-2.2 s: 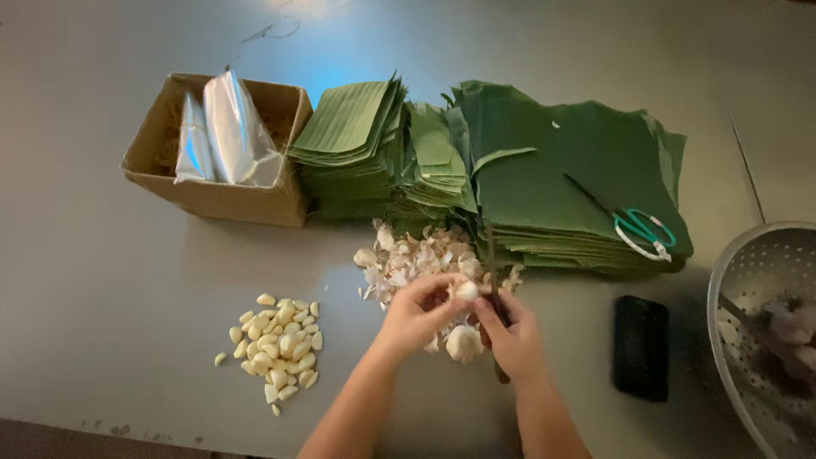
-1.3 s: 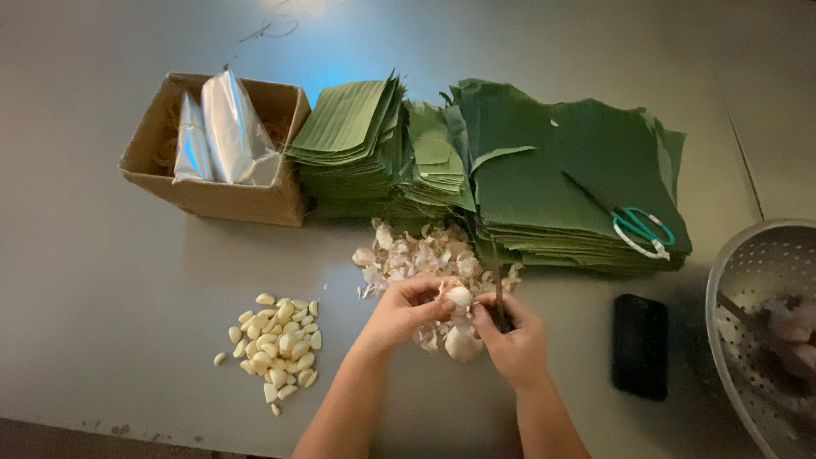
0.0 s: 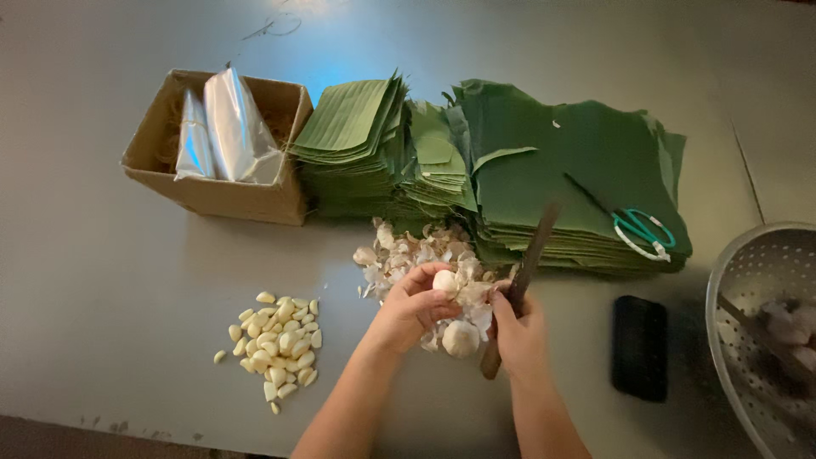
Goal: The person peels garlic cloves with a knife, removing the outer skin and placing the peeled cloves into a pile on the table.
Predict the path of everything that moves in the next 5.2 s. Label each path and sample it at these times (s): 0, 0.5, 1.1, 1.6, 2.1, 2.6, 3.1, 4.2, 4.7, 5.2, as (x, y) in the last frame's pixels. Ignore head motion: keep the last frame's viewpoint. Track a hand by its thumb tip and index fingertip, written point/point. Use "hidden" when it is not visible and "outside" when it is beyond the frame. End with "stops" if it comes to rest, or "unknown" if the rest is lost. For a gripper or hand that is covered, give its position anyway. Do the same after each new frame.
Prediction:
dark-bladed knife: (519, 288) (450, 300) (450, 306) (454, 303) (465, 307) (454, 311) (480, 298) (505, 315) (507, 313) (572, 301)
partial garlic bulb: (445, 283) (450, 280) (454, 290) (456, 293) (447, 304) (451, 303) (462, 299) (468, 306) (470, 307) (459, 287)
left hand: (443, 292)/(446, 268) (442, 294)/(442, 258) (447, 306)/(445, 280) (456, 306)/(442, 290) (458, 316)/(439, 294) (452, 320)/(457, 281) (469, 315)/(464, 279) (463, 324)/(476, 291) (474, 318)/(480, 288) (456, 295)/(467, 270)
right hand: (497, 294)/(490, 295) (463, 323)/(471, 275) (459, 325)/(462, 280) (462, 326)/(470, 283) (484, 329)/(466, 292) (469, 333)/(464, 289) (491, 322)/(476, 287) (477, 317)/(482, 297) (488, 309)/(489, 302) (526, 304)/(517, 297)

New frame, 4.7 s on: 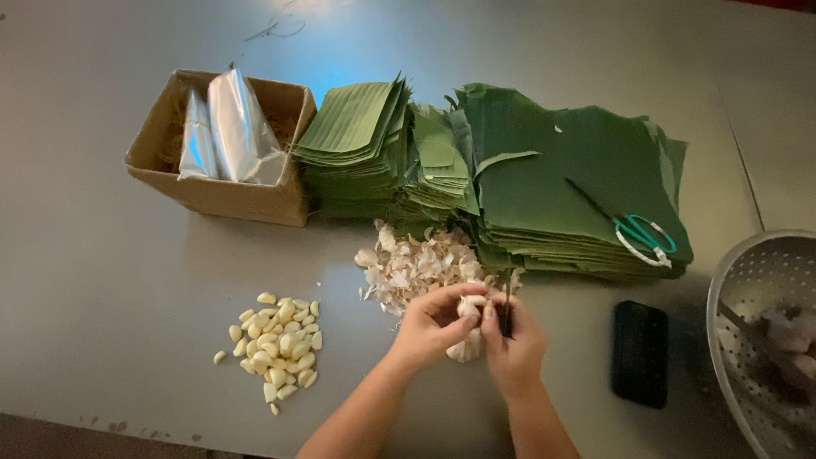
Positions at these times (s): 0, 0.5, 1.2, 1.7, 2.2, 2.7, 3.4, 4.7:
dark-bladed knife: (507, 314) (572, 302) (484, 303) (498, 311) (520, 306) (490, 320) (520, 295) (523, 310)
partial garlic bulb: (471, 307) (459, 287) (460, 304) (476, 308) (488, 315) (463, 292) (477, 296) (473, 310)
left hand: (474, 318)/(481, 288) (456, 295)/(468, 270) (454, 316)/(459, 280) (473, 317)/(479, 294) (470, 310)/(480, 299) (450, 290)/(456, 272) (452, 293)/(463, 281) (420, 267)/(429, 285)
right hand: (489, 309)/(489, 302) (526, 305)/(518, 297) (469, 314)/(477, 301) (484, 308)/(489, 298) (497, 313)/(490, 308) (475, 317)/(478, 310) (482, 303)/(491, 283) (485, 320)/(486, 300)

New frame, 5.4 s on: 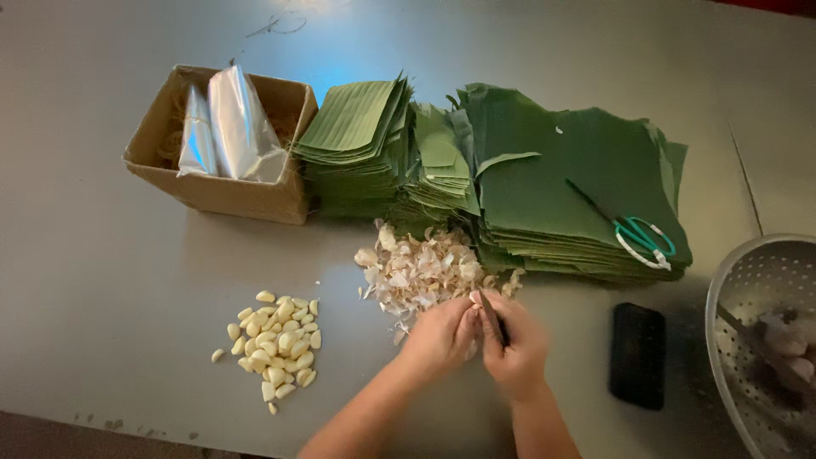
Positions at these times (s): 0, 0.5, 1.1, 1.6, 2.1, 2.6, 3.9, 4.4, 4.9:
dark-bladed knife: (493, 320) (501, 321) (511, 300) (522, 309) (507, 292) (522, 289) (508, 294) stops
partial garlic bulb: (474, 310) (465, 313) (470, 301) (481, 318) (423, 278) (424, 291) hidden hidden hidden
left hand: (475, 310)/(476, 313) (447, 297)/(467, 306) (476, 305)/(479, 289) (473, 308)/(485, 296) (442, 277)/(431, 267) (424, 270)/(439, 264) (458, 295)/(465, 288) (451, 293)/(449, 301) (451, 398)/(442, 382)
right hand: (484, 311)/(481, 295) (482, 311)/(479, 297) (488, 307)/(487, 297) (503, 318)/(490, 313) (493, 290)/(502, 264) (509, 286)/(517, 262) (487, 306)/(484, 292) (491, 304)/(480, 287) (495, 297)/(483, 277)

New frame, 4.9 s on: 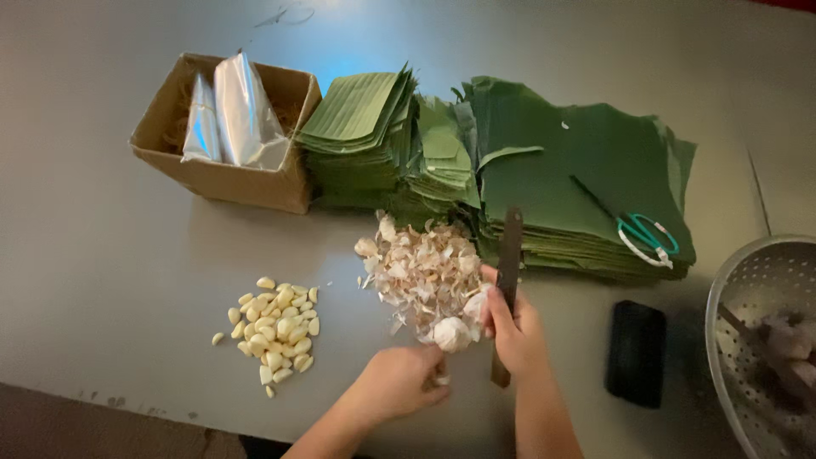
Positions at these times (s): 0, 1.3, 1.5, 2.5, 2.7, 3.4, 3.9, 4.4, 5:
dark-bladed knife: (506, 293) (522, 286) (511, 292) (458, 301) (456, 300) (459, 302) (475, 311) (460, 305) (472, 316)
garlic clove: hidden hidden hidden (434, 293) (437, 292) (449, 284) (436, 279) (444, 281) (449, 283)
brownish garlic clove: (441, 379) (438, 397) stops
left hand: (446, 390)/(437, 374) (427, 380)/(440, 364) (437, 367)/(440, 356) (447, 294)/(449, 280) (447, 298)/(448, 287) (448, 292)/(448, 284) (431, 284)/(437, 277) (442, 291)/(444, 279) (440, 283)/(450, 272)
right hand: (492, 290)/(482, 271) (507, 297)/(506, 264) (502, 299)/(494, 273) (463, 321)/(468, 278) (462, 324)/(468, 280) (466, 320)/(456, 282) (473, 311)/(461, 283) (467, 317)/(457, 281) (491, 308)/(468, 320)

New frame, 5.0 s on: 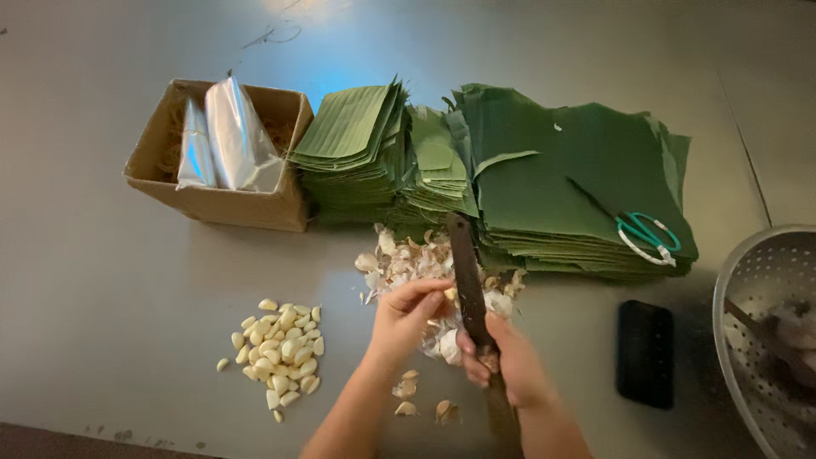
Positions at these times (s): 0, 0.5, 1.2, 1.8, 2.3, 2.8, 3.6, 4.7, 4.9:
dark-bladed knife: (476, 325) (474, 315) (463, 315) (470, 324) (472, 321) (470, 322) (481, 312) stops
garlic clove: (450, 293) (434, 287) (447, 295) (440, 294) (443, 289) (443, 302) hidden (245, 392) (245, 392)
small garlic clove: (409, 375) (409, 375) (409, 375) (409, 375) (409, 375) (409, 375) (409, 375) (419, 365) (421, 363)
left hand: (441, 294)/(450, 282) (432, 292)/(438, 275) (445, 302)/(442, 294) (445, 302)/(444, 290) (441, 296)/(440, 288) (440, 307)/(440, 296) (399, 321)/(394, 310) (418, 382)/(417, 377) (429, 364)/(426, 356)
right hand: (494, 316)/(472, 330) (479, 311)/(458, 322) (472, 324)/(458, 291) (476, 318)/(456, 290) (482, 320)/(455, 326) (482, 330)/(460, 314) (490, 306)/(468, 329) (488, 310)/(466, 289) (489, 312)/(468, 289)

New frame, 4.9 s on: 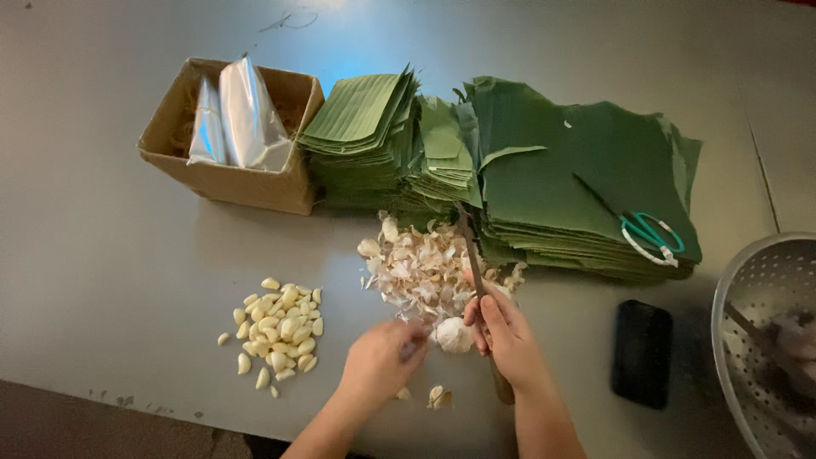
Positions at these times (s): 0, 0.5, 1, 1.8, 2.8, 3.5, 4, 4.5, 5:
dark-bladed knife: (482, 298) (462, 301) (448, 300) (478, 310) (457, 302) (485, 302) (452, 304) (462, 313) (475, 310)
small garlic clove: (416, 344) (444, 285) (447, 287) (452, 289) (441, 280) (432, 273) (439, 277) stops
left hand: (424, 347)/(422, 339) (448, 284)/(446, 273) (439, 296)/(434, 290) (448, 295)/(448, 286) (443, 285)/(443, 276) (432, 281)/(436, 265) (438, 287)/(444, 268) (438, 288)/(440, 273) (436, 287)/(433, 263)
right hand: (486, 299)/(467, 277) (468, 315)/(463, 280) (453, 316)/(455, 280) (491, 301)/(467, 292) (463, 316)/(458, 281) (492, 303)/(474, 287) (455, 319)/(454, 281) (474, 313)/(453, 290) (480, 296)/(458, 314)

